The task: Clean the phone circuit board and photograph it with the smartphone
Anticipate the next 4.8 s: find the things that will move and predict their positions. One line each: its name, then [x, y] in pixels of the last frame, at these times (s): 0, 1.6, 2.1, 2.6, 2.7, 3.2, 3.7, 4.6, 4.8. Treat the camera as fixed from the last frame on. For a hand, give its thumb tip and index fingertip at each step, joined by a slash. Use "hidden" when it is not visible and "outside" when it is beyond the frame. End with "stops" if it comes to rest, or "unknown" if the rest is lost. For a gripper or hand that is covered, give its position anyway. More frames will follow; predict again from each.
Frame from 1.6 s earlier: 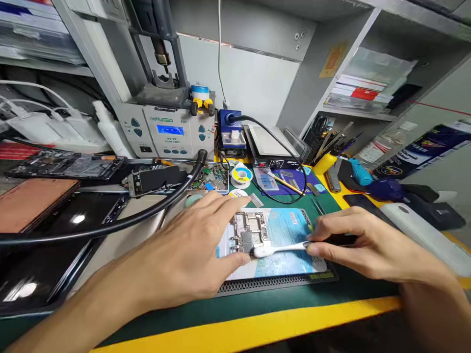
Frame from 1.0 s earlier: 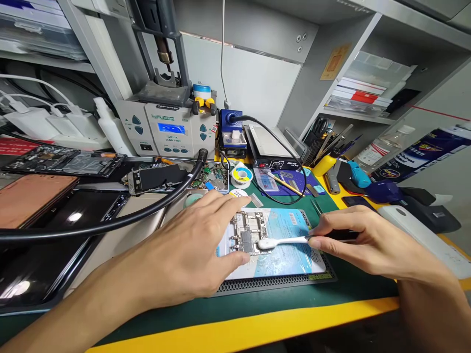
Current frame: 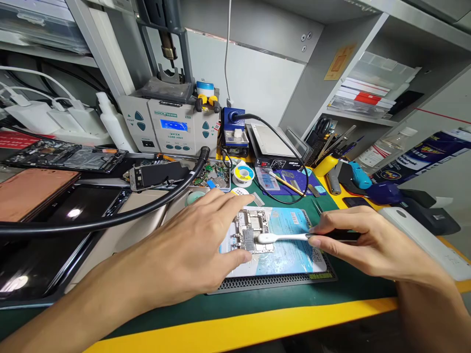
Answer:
white toothbrush: [300, 237] [297, 245] [296, 247] [294, 249] [294, 249] [288, 237] [291, 232] [290, 237] [289, 236]
left hand: [247, 245]/[254, 197] [239, 246]/[253, 202] [240, 252]/[251, 201] [243, 251]/[255, 204] stops
right hand: [310, 241]/[315, 246] [306, 249]/[315, 257] unknown

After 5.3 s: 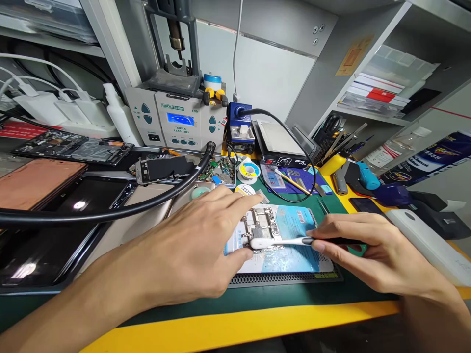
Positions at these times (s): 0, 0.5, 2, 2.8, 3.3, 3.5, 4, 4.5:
phone circuit board: [261, 227] [267, 229] [266, 224] [268, 227] [263, 151] [257, 154] [261, 155] [263, 157]
white toothbrush: [297, 241] [310, 212] [299, 209] [303, 203] [327, 180] [327, 178] [320, 180] [315, 181]
left hand: [248, 244]/[260, 198] [248, 243]/[276, 189] [246, 241]/[268, 191] [246, 247]/[271, 193] [222, 148]/[239, 182] [221, 148]/[247, 176] [224, 145]/[265, 176] [229, 149]/[265, 179]
right hand: [314, 240]/[309, 241] [318, 213]/[321, 224] [302, 214]/[311, 224] [306, 208]/[313, 218] [338, 180]/[329, 202] [337, 180]/[326, 201] [329, 178]/[323, 203] [324, 181]/[316, 200]

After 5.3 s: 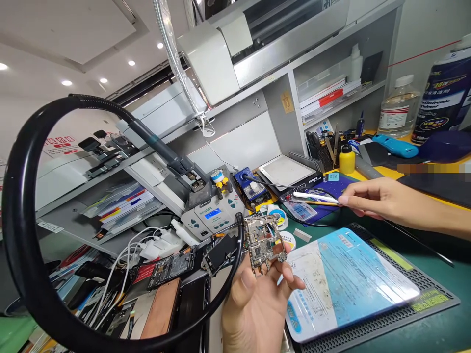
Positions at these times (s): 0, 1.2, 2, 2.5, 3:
phone circuit board: [264, 241] [259, 261] [259, 266] [279, 284] [276, 280]
left hand: [250, 267]/[267, 242] [243, 290]/[269, 263] [244, 294]/[278, 253] [286, 305]/[298, 253] [278, 291]/[281, 236]

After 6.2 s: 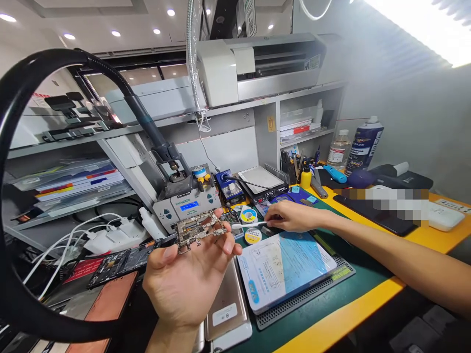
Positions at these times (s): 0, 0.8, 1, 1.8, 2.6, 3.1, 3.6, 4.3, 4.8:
phone circuit board: [200, 229] [199, 229] [200, 229] [211, 231] [260, 250] [257, 246] [250, 240] [245, 242] [240, 237]
metal scalpel: [341, 235] [341, 235] [341, 235] [341, 235] [341, 235] [341, 235] [341, 235] [311, 213] [315, 196]
left hand: [171, 246]/[209, 213] [173, 243]/[208, 209] [175, 244]/[209, 210] [192, 241]/[222, 216] [285, 264]/[247, 225] [274, 247]/[245, 225] [265, 237]/[238, 220] [260, 241]/[236, 220] [251, 235]/[229, 218]

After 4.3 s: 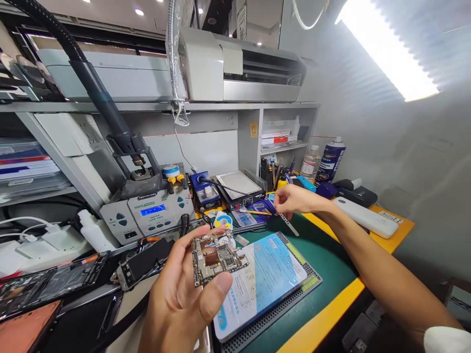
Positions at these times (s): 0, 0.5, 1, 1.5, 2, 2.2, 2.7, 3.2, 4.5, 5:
phone circuit board: [216, 257] [210, 251] [212, 250] [217, 251] [225, 258] [227, 259] [230, 264] [230, 262] hidden hidden
metal scalpel: [287, 222] [294, 206] [268, 202] [272, 209] [271, 218] [272, 219] [273, 221] [287, 226] [294, 258] [297, 280]
left hand: [234, 258]/[208, 230] [224, 250]/[201, 227] [224, 247]/[202, 226] [236, 251]/[205, 230] [244, 264]/[212, 234] [246, 269]/[213, 235] [247, 270]/[215, 235] [247, 264]/[215, 236] unknown
right hand: [269, 209]/[267, 206] [271, 197]/[262, 198] [252, 216]/[243, 219] [261, 226]/[252, 222] [265, 235]/[262, 229] [265, 238]/[262, 230] [264, 240]/[262, 235] [261, 248]/[259, 238] [260, 268]/[246, 255] [266, 283]/[247, 267]

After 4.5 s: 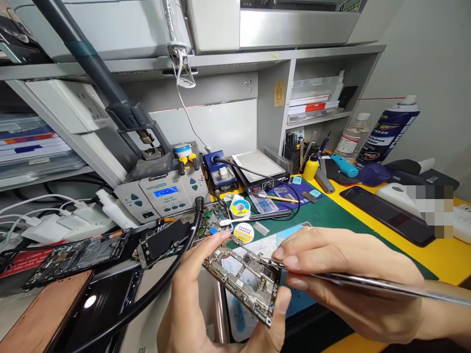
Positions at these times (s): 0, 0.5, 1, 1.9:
metal scalpel: [353, 280] [356, 313] [363, 322] hidden
right hand: [294, 282]/[277, 274] [300, 301]/[277, 288] [307, 296]/[287, 284] [318, 309]/[285, 285]

